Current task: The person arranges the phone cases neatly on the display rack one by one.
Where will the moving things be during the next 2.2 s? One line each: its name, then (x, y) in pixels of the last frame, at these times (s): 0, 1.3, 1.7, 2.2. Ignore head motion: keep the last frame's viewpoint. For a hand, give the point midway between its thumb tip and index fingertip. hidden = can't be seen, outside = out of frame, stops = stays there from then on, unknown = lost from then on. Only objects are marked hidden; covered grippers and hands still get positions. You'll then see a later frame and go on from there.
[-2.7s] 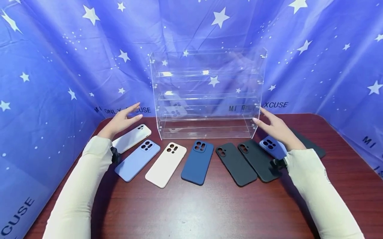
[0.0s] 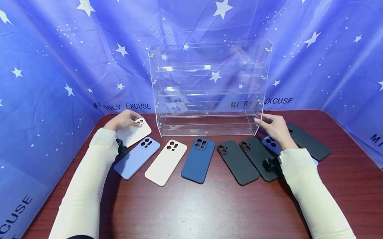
white phone case with small camera cutout: (133, 133) (147, 100) (177, 67) (203, 29)
left hand: (144, 123) (148, 82) (170, 44) (194, 1)

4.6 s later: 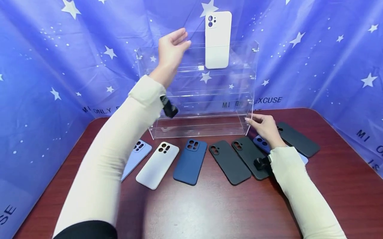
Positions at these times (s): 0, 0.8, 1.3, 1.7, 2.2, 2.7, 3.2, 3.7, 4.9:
light blue phone case: (135, 158) (135, 158) (135, 158) (135, 158) (135, 158) (127, 162) (127, 161) (129, 160) (125, 153)
left hand: (190, 35) (153, 105) (140, 134) (139, 142) (139, 146) (141, 148) (142, 148) (143, 144) (140, 134)

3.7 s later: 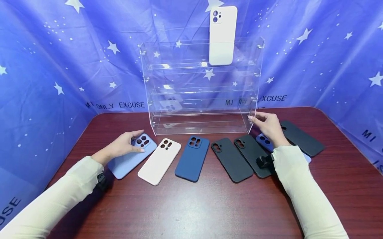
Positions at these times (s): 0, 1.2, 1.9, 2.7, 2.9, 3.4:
light blue phone case: (132, 156) (128, 149) (147, 116) (170, 52) (167, 38) (166, 14)
left hand: (146, 141) (143, 130) (155, 93) (163, 20) (158, 4) outside

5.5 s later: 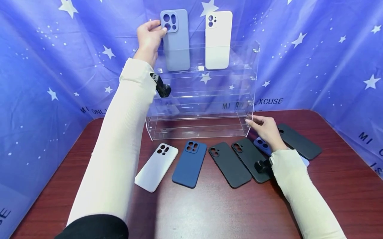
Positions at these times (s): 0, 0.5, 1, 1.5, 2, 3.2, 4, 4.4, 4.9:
cream phone case with large camera cutout: (157, 167) (157, 167) (157, 167) (157, 167) (157, 167) (157, 168) (156, 167) (155, 169) (158, 158)
left hand: (166, 24) (155, 46) (157, 102) (161, 134) (162, 145) (168, 153) (167, 145) (166, 144) (164, 132)

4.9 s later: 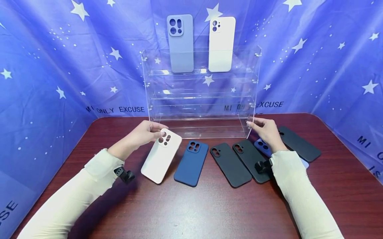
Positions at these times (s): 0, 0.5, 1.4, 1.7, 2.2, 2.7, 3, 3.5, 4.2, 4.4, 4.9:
cream phone case with large camera cutout: (162, 156) (177, 131) (206, 64) (198, 47) (206, 58) (214, 69) (220, 71) stops
left hand: (168, 131) (177, 107) (189, 46) (180, 35) (192, 41) (206, 47) (212, 48) (214, 49) (205, 67) (198, 88) (190, 128)

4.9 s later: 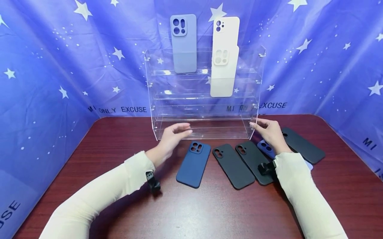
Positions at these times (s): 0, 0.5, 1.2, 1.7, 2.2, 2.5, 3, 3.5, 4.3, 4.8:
navy blue phone case: (194, 165) (194, 165) (194, 164) (191, 166) (189, 159) (189, 151) (188, 118) (189, 77) (182, 48) (183, 61)
left hand: (193, 128) (196, 145) (196, 144) (197, 146) (191, 137) (190, 129) (182, 95) (181, 53) (168, 27) (171, 41)

